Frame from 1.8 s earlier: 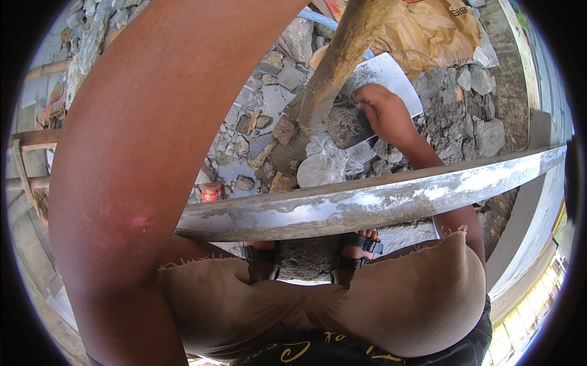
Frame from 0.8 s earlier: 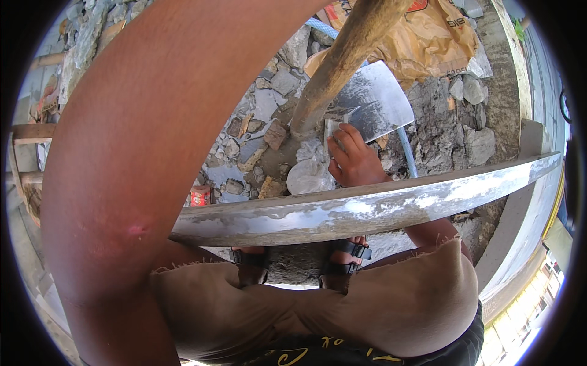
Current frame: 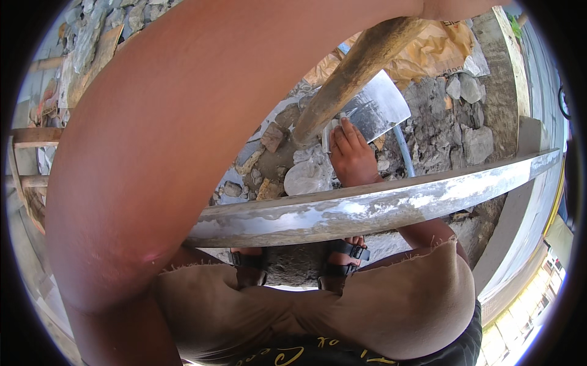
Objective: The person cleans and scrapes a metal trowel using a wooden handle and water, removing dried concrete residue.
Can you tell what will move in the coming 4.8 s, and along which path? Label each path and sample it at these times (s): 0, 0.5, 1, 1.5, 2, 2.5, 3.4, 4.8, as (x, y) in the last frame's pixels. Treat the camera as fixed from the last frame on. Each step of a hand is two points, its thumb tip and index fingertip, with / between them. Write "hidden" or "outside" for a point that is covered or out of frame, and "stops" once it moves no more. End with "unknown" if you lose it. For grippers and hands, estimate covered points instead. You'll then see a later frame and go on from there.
hoe with wooden handle: (330, 99) (333, 94) (338, 88) (344, 79) (350, 68) (340, 72) (342, 75) (367, 71)
small metal channel scraper: (333, 134) (343, 131) (332, 134) (329, 128) (326, 118) (329, 128) (331, 120) (312, 115)
right hand: (339, 148)/(338, 131) (351, 154)/(345, 135) (344, 153)/(338, 137) (344, 150)/(336, 133) (341, 139)/(334, 124) (337, 149)/(334, 131) (353, 130)/(337, 122) (333, 125)/(315, 118)

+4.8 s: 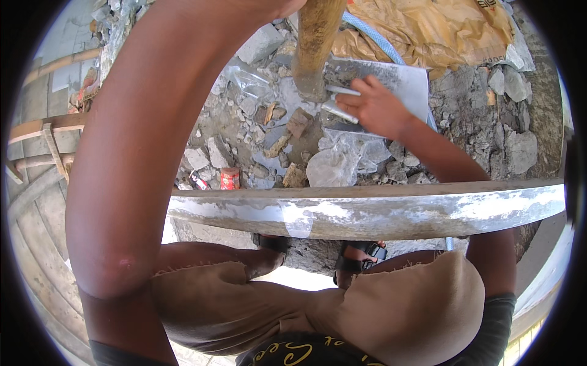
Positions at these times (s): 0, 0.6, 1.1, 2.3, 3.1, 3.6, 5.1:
hoe with wooden handle: (311, 60) (287, 45) (300, 39) (322, 55) (314, 48) (304, 50) (290, 54)
small metal channel scraper: (341, 102) (337, 102) (345, 97) (358, 106) (325, 116) (337, 120) (320, 112)
right hand: (362, 114)/(345, 105) (357, 115)/(340, 106) (364, 112)/(346, 103) (369, 114)/(355, 107) (344, 130)/(328, 123) (352, 135)/(337, 124) (340, 124)/(331, 114)

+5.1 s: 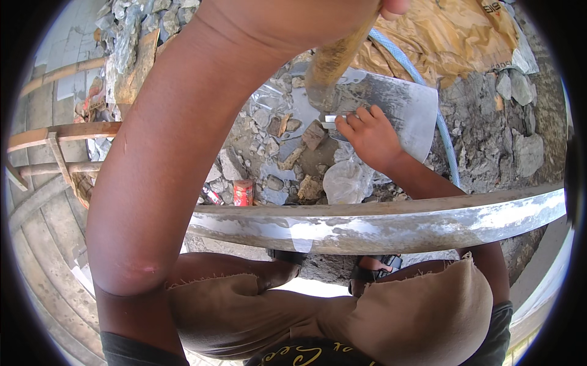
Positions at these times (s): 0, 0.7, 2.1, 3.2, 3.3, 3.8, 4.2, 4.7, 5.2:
hoe with wooden handle: (328, 71) (312, 80) (322, 80) (323, 77) (330, 75) (330, 76) (329, 76) (334, 77) (319, 92)
small metal channel scraper: (334, 123) (350, 120) (358, 120) (367, 89) (364, 79) (355, 87) (357, 87) (363, 93) (444, 99)
right hand: (353, 135)/(345, 125) (367, 137)/(356, 122) (373, 141)/(366, 131) (372, 109)/(366, 98) (370, 102)/(366, 91) (368, 107)/(361, 98) (371, 102)/(359, 92) (365, 122)/(353, 111) (438, 124)/(435, 101)

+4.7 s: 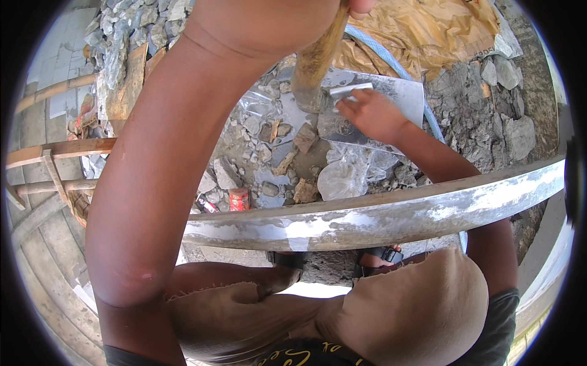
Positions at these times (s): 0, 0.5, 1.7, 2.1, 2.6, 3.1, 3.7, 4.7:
hoe with wooden handle: (311, 73) (296, 86) (176, 106) (183, 122) (199, 110) (221, 119) (255, 151) (257, 170)
small metal channel scraper: (349, 93) (429, 91) (424, 83) (424, 83) (424, 83) (424, 83) (399, 86) (333, 129)
light blue water hose: (429, 113) (429, 113) (502, 86) (469, 111) (474, 110) (485, 72) (468, 72) (468, 72)
right hand: (352, 122)/(340, 113) (425, 117)/(420, 94) (484, 97)/(478, 85) (485, 131)/(477, 118) (496, 139)/(492, 128) (500, 113)/(504, 115) (409, 89)/(414, 88) (336, 138)/(339, 121)

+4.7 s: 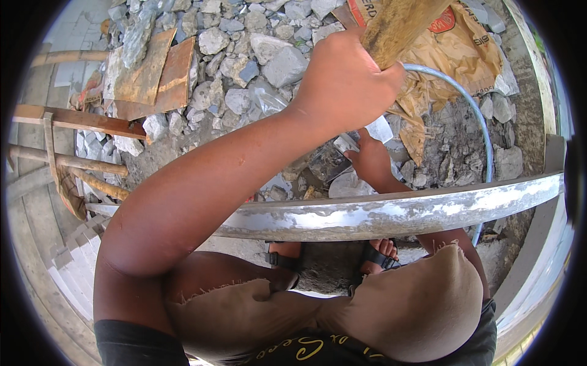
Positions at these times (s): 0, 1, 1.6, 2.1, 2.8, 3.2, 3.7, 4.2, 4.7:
hoe with wooden handle: (299, 163) (299, 164) (299, 165) (300, 159) (303, 164) (300, 164) (302, 160) (310, 156) (312, 159)
small metal channel scraper: (347, 144) (343, 143) (332, 151) (334, 152) (339, 146) (351, 131) hidden hidden hidden
left hand: (395, 65)/(382, 65) (390, 64)/(374, 66) (391, 68)/(374, 76) (390, 55)/(367, 62) (395, 56)/(380, 54) (392, 57)/(379, 62) (391, 53)/(384, 55) (396, 58)/(391, 58) (403, 57)/(396, 56)
right hand: (348, 152)/(353, 137) (345, 151)/(350, 144) (338, 161)/(344, 153) (337, 162)/(344, 157) (341, 155)/(349, 152) (347, 142)/(356, 137) (340, 126)/(337, 118) (334, 128)/(331, 119) (333, 129)/(333, 122)

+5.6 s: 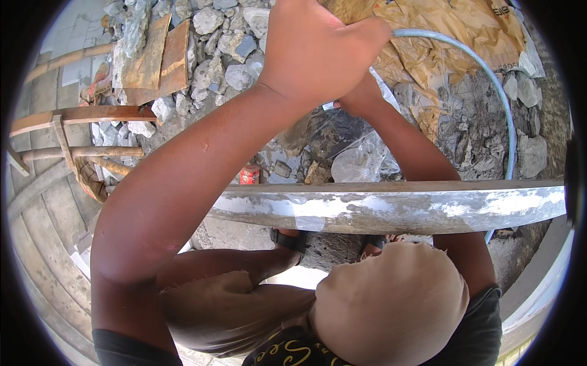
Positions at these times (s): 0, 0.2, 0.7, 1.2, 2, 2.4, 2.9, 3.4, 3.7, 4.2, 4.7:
hoe with wooden handle: (298, 135) (301, 134) (295, 130) (296, 129) (290, 131) (294, 122) (298, 118) (294, 107) (293, 105) (292, 109) (288, 112)
small metal channel scraper: (331, 105) (347, 98) (346, 96) (323, 107) (316, 109) (314, 108) (309, 107) (320, 90) (321, 89) (313, 89) (304, 104)
left hand: (377, 24)/(368, 33) (382, 25)/(372, 31) (365, 19)/(353, 23) (362, 26)/(352, 36) (368, 22)/(362, 31) (361, 23)/(352, 33) (360, 26)/(348, 44) (345, 17)/(337, 36) (341, 19)/(331, 32) (335, 28)/(333, 36) (342, 25)/(333, 38)
right hand: (337, 100)/(337, 93) (344, 96)/(344, 90) (350, 98)/(350, 93) (324, 102)/(328, 95) (322, 105)/(324, 99) (324, 102)/(325, 97) (311, 107)/(316, 101) (331, 98)/(334, 90) (329, 105)/(327, 95) (319, 95)/(325, 85) (311, 111)/(317, 101)

